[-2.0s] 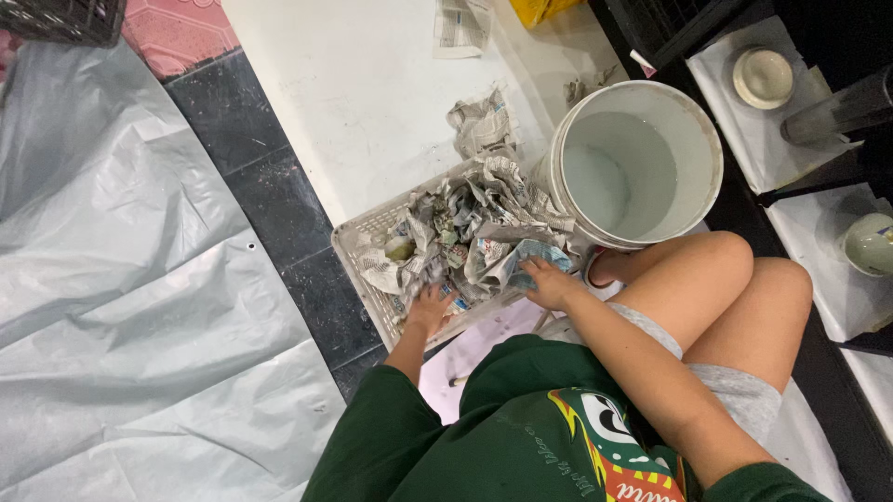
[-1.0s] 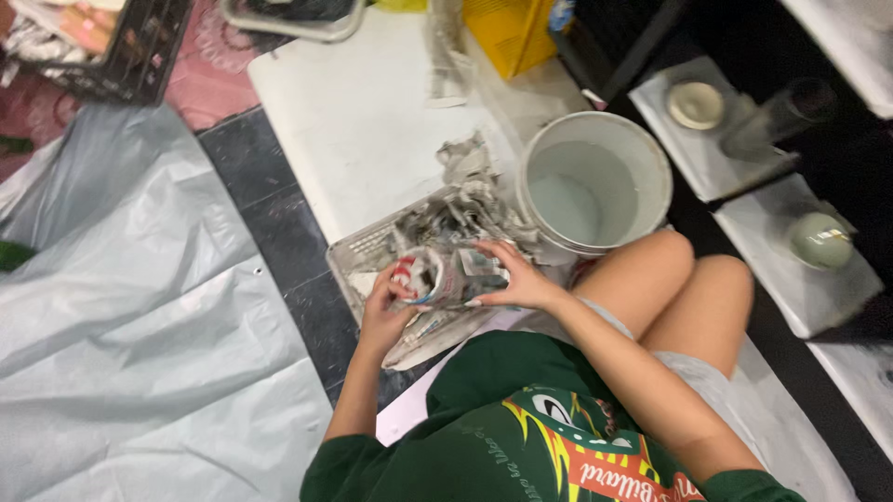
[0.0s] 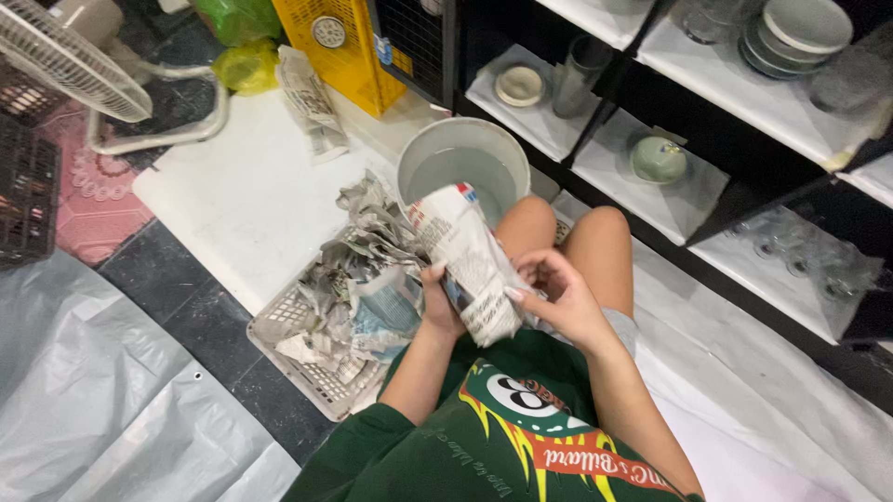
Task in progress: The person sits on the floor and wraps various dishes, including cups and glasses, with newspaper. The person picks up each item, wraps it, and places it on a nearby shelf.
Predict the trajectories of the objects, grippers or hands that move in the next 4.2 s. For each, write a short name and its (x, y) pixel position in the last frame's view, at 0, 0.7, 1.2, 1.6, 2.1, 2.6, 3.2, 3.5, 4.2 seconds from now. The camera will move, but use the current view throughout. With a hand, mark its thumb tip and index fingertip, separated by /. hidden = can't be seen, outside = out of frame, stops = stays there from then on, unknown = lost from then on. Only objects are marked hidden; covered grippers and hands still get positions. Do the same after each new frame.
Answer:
tall clear glass: (467, 265) (490, 248) (540, 249) (572, 262) (595, 262) (598, 253) (609, 281) (607, 286) (615, 287)
newspaper sheet with red masthead and blue stripe: (465, 265) (485, 248) (537, 256) (574, 262) (593, 262) (585, 244) (565, 267) (559, 268) (540, 271)
left hand: (439, 265)/(478, 235) (444, 213)/(517, 213) (501, 234)/(512, 207) (554, 289)/(555, 256) (557, 270)/(563, 248) (529, 204)/(540, 206) (558, 222)/(525, 163) (561, 235)/(524, 177) (507, 190)/(515, 192)
right hand: (512, 298)/(515, 268) (592, 257)/(565, 257) (523, 291)/(551, 234) (548, 284)/(609, 253) (598, 280)/(628, 246) (586, 291)/(628, 240) (614, 288)/(601, 244) (632, 282)/(618, 241) (646, 273)/(611, 252)

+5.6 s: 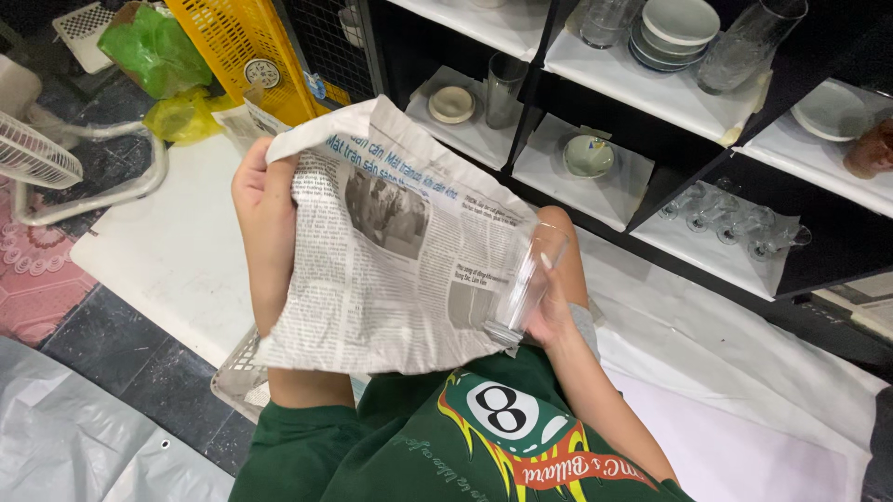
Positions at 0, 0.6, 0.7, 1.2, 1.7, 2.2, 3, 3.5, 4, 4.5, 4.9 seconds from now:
tall clear glass: (527, 286) (557, 280) (546, 283) (488, 269) (443, 275) (438, 268) (458, 241) (495, 231) (626, 196) (638, 183) (628, 191)
newspaper sheet with red masthead and blue stripe: (398, 251) (482, 257) (493, 261) (445, 249) (389, 256) (295, 333) (285, 389) stops
left hand: (288, 147)/(301, 149) (454, 245)/(448, 218) (482, 260)/(463, 225) (437, 256)/(418, 250) (400, 270)/(376, 257) (298, 361)/(293, 325) (362, 305)/(345, 287) (482, 263)/(472, 213) (581, 233)/(574, 185) (591, 224)/(581, 198) (587, 222)/(580, 203)
right hand: (544, 261)/(513, 247) (572, 255)/(537, 238) (560, 266)/(529, 234) (499, 261)/(487, 220) (434, 282)/(437, 228) (425, 278)/(430, 230) (444, 259)/(461, 206) (474, 257)/(501, 196) (598, 204)/(657, 179) (627, 163)/(655, 152) (619, 169)/(643, 162)

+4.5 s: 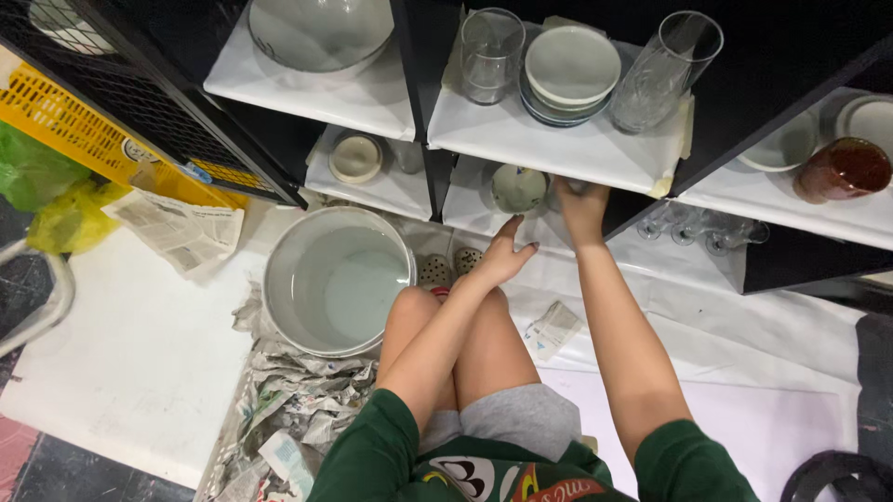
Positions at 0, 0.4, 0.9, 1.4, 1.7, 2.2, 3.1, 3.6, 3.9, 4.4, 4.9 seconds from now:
tall clear glass: (572, 188) (566, 187) (572, 177) (577, 142) stops
crumpled newspaper with light blue picture: (286, 460) (286, 460) (286, 460) (286, 460) (286, 460) (286, 460) (279, 487) hidden hidden hidden hidden
left hand: (535, 245)/(518, 215) (530, 246)/(519, 221) (520, 246)/(517, 222) (343, 317)/(347, 299) (295, 436)/(271, 418) (318, 464)/(302, 459) (330, 462)/(301, 453) (359, 430)/(353, 423) (353, 451)/(329, 445) (360, 448)/(331, 440) (359, 445)/(324, 437)
right hand: (555, 173)/(581, 156) (551, 170)/(574, 155) (547, 197)/(561, 181) (427, 307)/(431, 289) (336, 401)/(329, 383) (335, 441)/(333, 426) (353, 416)/(351, 406) (367, 406)/(360, 401) (368, 413)/(358, 410) (370, 420)/(358, 413) (376, 412)/(373, 405)

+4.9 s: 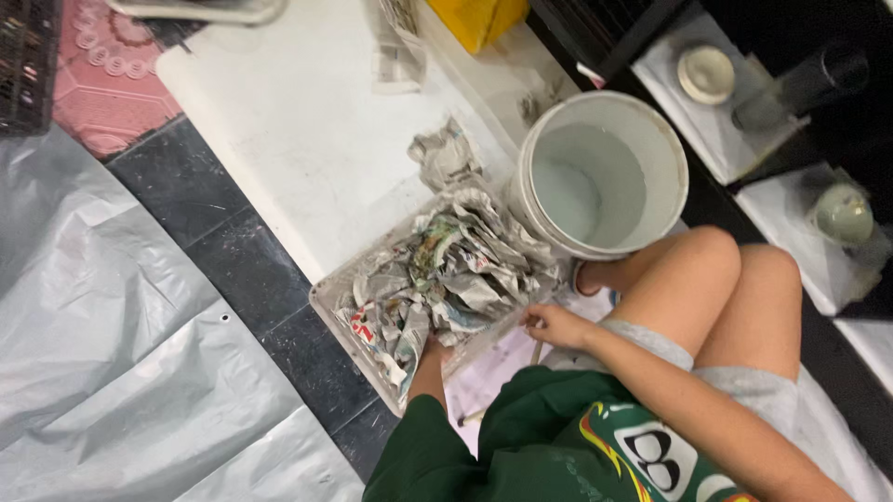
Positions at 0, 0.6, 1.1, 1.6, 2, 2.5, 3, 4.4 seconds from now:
clear glass with red logo: hidden hidden (553, 262) (725, 348) (734, 334) (771, 363) (794, 342) outside
newspaper sheet with blue headline: hidden (438, 314) (552, 258) (728, 346) (682, 345) (600, 313) (433, 319) hidden
left hand: (462, 344)/(430, 315) (458, 339)/(431, 314) (539, 265)/(524, 233) (694, 305)/(705, 283) (705, 328)/(703, 297) (619, 276)/(601, 248) (426, 315)/(422, 294) outside
right hand: (529, 332)/(523, 324) (511, 315)/(509, 316) (613, 294)/(557, 290) (758, 426)/(784, 415) (852, 447)/(877, 420) (780, 393)/(768, 344) (825, 362)/(768, 325) outside

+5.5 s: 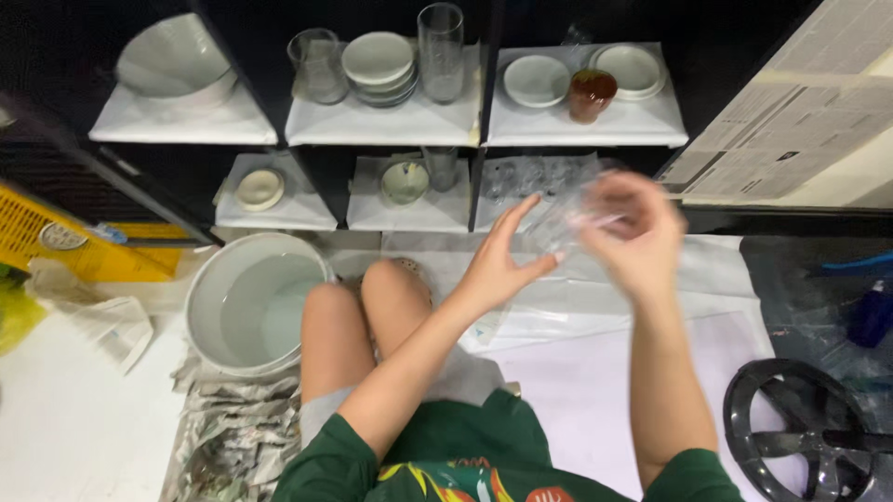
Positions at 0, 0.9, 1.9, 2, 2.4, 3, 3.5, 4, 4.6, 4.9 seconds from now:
clear glass with red logo: (586, 216) (603, 29) (592, 19) (592, 19) hidden hidden hidden hidden hidden hidden
left hand: (551, 254)/(534, 196) (545, 118)/(538, 110) (468, 227)/(482, 219) (422, 247)/(440, 236) (197, 390)/(204, 367) (299, 418)/(271, 374) (280, 487)/(283, 481) (303, 488)/(305, 478) (279, 413)/(276, 402) (269, 428)/(253, 421)
right hand: (579, 224)/(607, 181) (591, 36)/(621, 14) (651, 70)/(665, 52) (587, 138)/(604, 116) (302, 316)/(291, 299) (307, 387)/(307, 374) (310, 398)/(303, 382) (309, 408)/(303, 398) (324, 407)/(320, 402) (321, 412)/(323, 405)

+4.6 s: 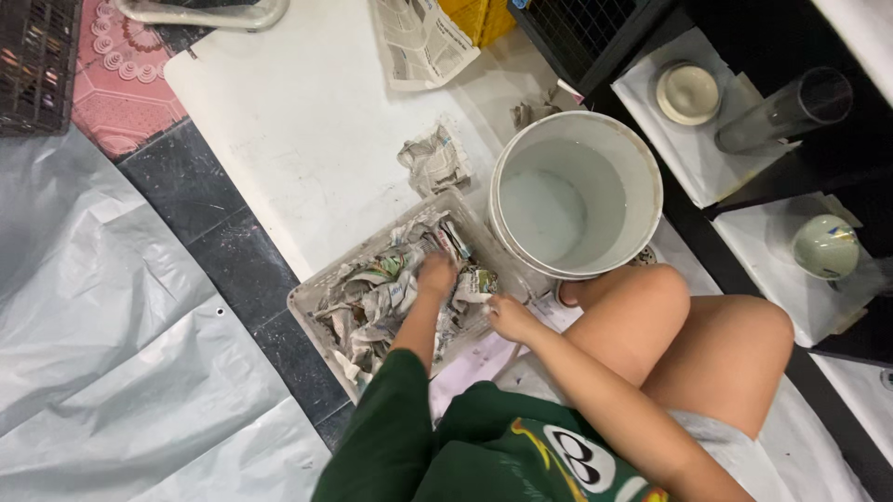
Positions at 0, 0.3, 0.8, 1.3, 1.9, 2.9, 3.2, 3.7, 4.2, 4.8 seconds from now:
small newspaper-wrapped cup: (477, 284) (477, 284) (477, 284) (477, 284) (453, 263) (524, 265) (518, 251) (517, 258) (527, 255) (518, 258)
left hand: (450, 272)/(454, 260) (429, 269)/(421, 249) (431, 269)/(419, 233) (429, 261)/(424, 257) (424, 272)/(429, 277) (522, 305)/(535, 286) (478, 259)/(484, 248) (453, 252)/(472, 234) (519, 283)/(472, 248) (489, 269)/(487, 249)
right hand: (492, 314)/(489, 303) (490, 317)/(489, 309) (491, 317)/(490, 310) (488, 311)/(489, 304) (497, 284)/(488, 279) (511, 299)/(542, 259) (532, 310)/(548, 266) (565, 307)/(566, 274) (559, 304)/(592, 279) (599, 291)/(560, 273)

